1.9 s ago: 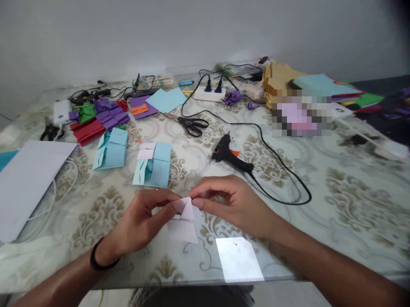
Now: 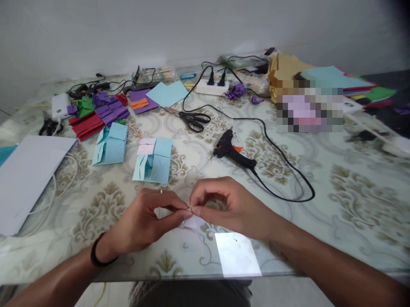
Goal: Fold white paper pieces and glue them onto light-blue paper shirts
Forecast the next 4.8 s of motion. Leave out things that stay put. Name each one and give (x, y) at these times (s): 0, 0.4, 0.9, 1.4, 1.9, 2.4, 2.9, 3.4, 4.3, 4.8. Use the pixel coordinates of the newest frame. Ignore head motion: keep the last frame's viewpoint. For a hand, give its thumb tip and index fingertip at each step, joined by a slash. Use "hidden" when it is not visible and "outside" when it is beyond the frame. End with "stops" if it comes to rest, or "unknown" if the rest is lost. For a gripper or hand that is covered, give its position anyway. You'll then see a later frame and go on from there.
folded white paper piece: (193, 222) (190, 224) (188, 228) (184, 224) (182, 213) (181, 201) (180, 207) (180, 192) (187, 194) (187, 185)
left hand: (190, 213)/(192, 219) (186, 209)/(189, 217) (187, 211)/(190, 224) (186, 214)/(186, 221) (182, 204)/(182, 212) (183, 201)/(182, 208) (181, 202)/(178, 211) (170, 193)/(177, 185) (184, 201)/(178, 214) (178, 192)/(172, 208)
right hand: (191, 211)/(195, 214) (186, 211)/(191, 210) (188, 213)/(196, 214) (183, 213)/(193, 214) (187, 199)/(193, 209) (188, 198)/(197, 209) (188, 201)/(198, 214) (194, 195)/(191, 192) (187, 204)/(192, 207) (189, 193)/(194, 196)

